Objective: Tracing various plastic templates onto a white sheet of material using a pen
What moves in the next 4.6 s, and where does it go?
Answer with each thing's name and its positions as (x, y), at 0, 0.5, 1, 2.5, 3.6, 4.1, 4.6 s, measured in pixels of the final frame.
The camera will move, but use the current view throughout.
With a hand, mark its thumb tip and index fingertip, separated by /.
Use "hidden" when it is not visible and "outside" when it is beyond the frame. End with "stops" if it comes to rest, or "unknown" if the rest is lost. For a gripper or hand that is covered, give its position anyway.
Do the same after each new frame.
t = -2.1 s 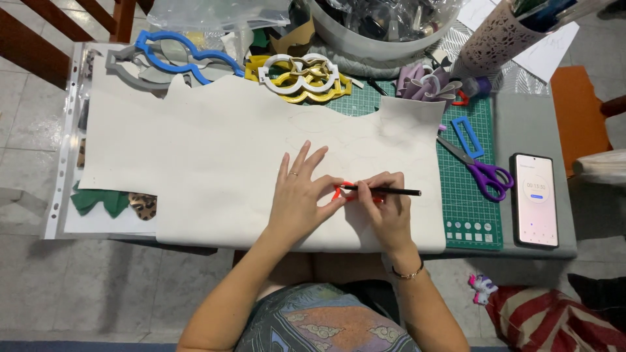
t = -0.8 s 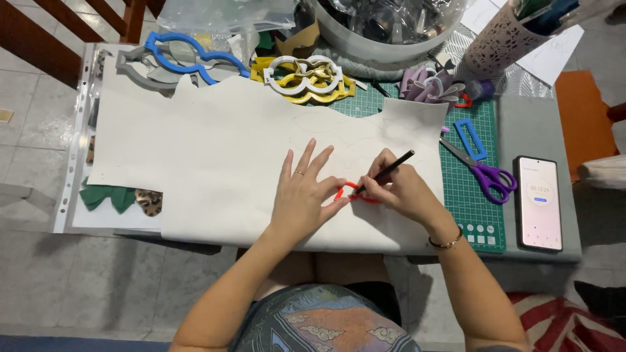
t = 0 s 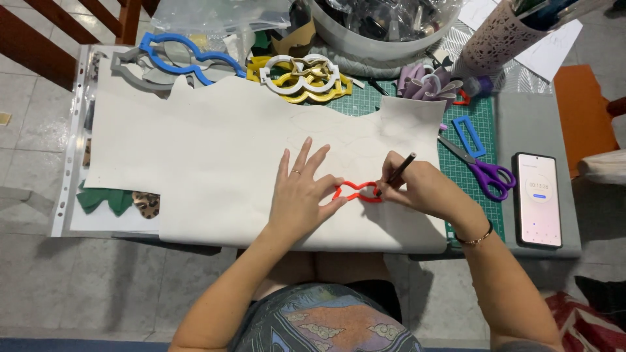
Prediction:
red bow-shaped plastic template: (357, 192) (357, 191) (358, 191) (351, 184) (321, 190) stops
black pencil: (396, 173) (392, 172) (393, 171) (448, 163) (370, 191) (374, 192) (338, 184)
left hand: (347, 198)/(340, 182) (348, 199)/(341, 183) (347, 198)/(340, 181) (340, 192)/(335, 174) (312, 198)/(305, 179) (310, 196)/(304, 178) (306, 196)/(303, 178)
right hand: (376, 193)/(385, 182) (380, 189)/(385, 177) (376, 179)/(382, 172) (415, 163)/(428, 152) (343, 198)/(344, 181) (356, 186)/(353, 167) (315, 180)/(328, 182)

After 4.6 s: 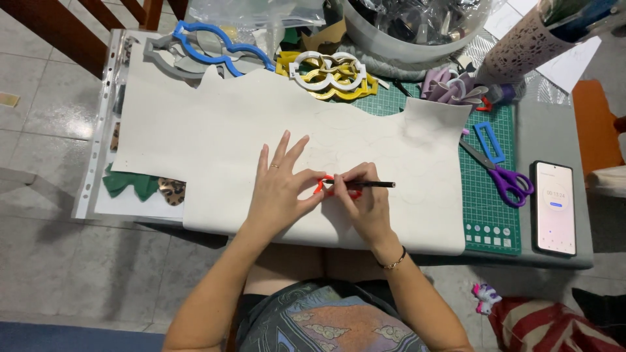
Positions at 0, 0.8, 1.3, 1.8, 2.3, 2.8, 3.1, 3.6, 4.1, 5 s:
red bow-shaped plastic template: (338, 186) (339, 188) (339, 187) (340, 186) (340, 186) (340, 185) (340, 185) (341, 186) (340, 185) (331, 175)
black pencil: (359, 183) (361, 185) (363, 164) (376, 169) (375, 166) (365, 173) (352, 176) (365, 180) (376, 171) (439, 171)
left hand: (324, 193)/(323, 175) (326, 193)/(324, 176) (327, 194)/(321, 176) (328, 193)/(321, 175) (329, 193)/(322, 175) (326, 192)/(322, 174) (323, 191)/(321, 176) (328, 192)/(323, 175) (328, 191)/(322, 174) (321, 186)/(313, 165)
right hand: (337, 177)/(349, 180) (337, 181)/(349, 184) (341, 177)/(351, 172) (359, 189)/(364, 179) (356, 180)/(363, 173) (344, 183)/(350, 176) (333, 186)/(339, 179) (347, 190)/(353, 185) (364, 184)/(368, 176) (401, 167)/(416, 163)

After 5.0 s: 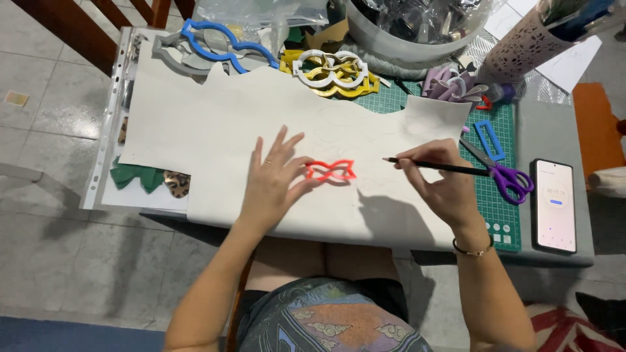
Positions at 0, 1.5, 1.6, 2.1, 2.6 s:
red bow-shaped plastic template: (331, 171) (276, 159) stops
black pencil: (436, 166) (397, 187) (398, 188) (401, 188) (406, 191)
left hand: (320, 181)/(313, 162) (269, 175)/(256, 157) stops
right hand: (399, 163)/(414, 158) (367, 178)/(379, 183) (368, 179)/(379, 184) (369, 182)/(382, 186) (377, 176)/(386, 175)

